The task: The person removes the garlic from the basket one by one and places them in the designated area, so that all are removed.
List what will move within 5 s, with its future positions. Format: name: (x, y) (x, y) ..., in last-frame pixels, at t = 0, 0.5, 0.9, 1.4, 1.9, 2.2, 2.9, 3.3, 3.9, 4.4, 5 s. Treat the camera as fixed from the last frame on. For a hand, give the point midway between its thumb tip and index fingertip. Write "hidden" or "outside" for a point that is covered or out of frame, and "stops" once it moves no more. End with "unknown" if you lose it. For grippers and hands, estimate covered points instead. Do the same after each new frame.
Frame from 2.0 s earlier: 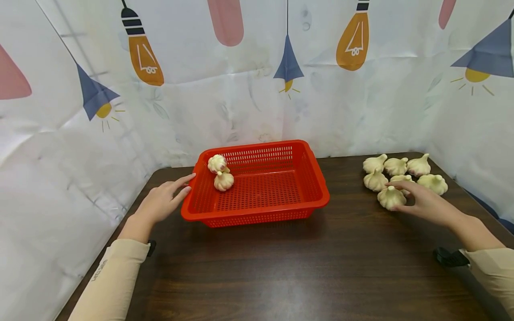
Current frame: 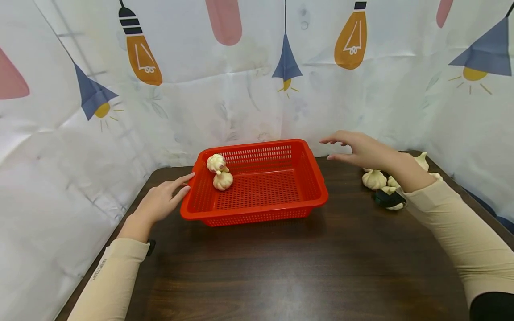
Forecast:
white garlic bulb: (216, 163) (216, 163) (216, 163) (216, 163) (214, 165) (214, 166) (215, 170) (229, 173) (239, 178) (242, 173) (245, 166)
right hand: (319, 152) (281, 144) (246, 147) (221, 160) (204, 168) (203, 170) (201, 171) (217, 175) (227, 182) (231, 177) (233, 172)

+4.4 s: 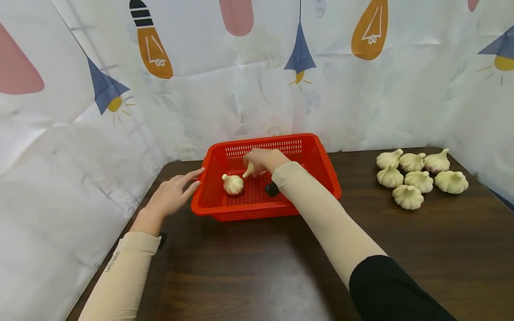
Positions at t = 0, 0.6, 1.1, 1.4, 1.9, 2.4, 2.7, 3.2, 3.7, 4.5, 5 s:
white garlic bulb: (252, 169) (256, 161) (264, 154) (270, 150) (288, 152) (317, 152) (333, 157) (364, 161) (399, 163) (447, 170) (448, 188)
right hand: (241, 172) (243, 168) (251, 161) (256, 157) (275, 157) (304, 156) (322, 160) (355, 163) (391, 165) (440, 169) (439, 184)

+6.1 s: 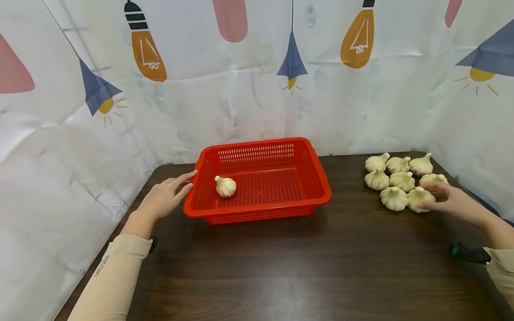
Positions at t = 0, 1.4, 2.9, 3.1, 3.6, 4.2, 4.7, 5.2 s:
right hand: (415, 196) (419, 195) (380, 167) (361, 164) (316, 154) (269, 154) (236, 160) (219, 171)

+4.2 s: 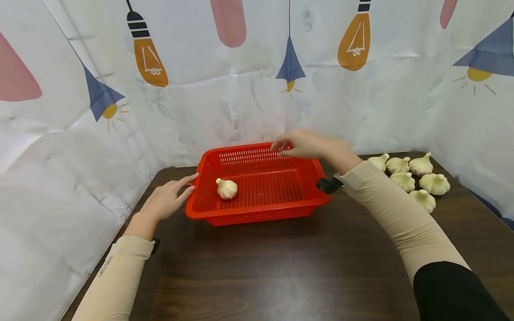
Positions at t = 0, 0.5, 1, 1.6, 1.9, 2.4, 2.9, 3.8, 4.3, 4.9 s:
white garlic bulb: (227, 189) (227, 189) (227, 189) (227, 189) (228, 190) (232, 193) (234, 188) (236, 170) (248, 162) (277, 161)
right hand: (268, 156) (236, 162) (220, 173) (212, 190) (214, 191) (218, 197) (220, 192) (221, 175) (233, 166) (264, 163)

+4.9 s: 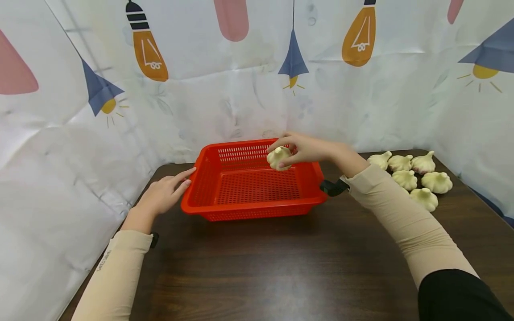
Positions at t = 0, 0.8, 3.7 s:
white garlic bulb: (279, 159) (334, 160) (452, 202)
right hand: (266, 161) (323, 160) (442, 196)

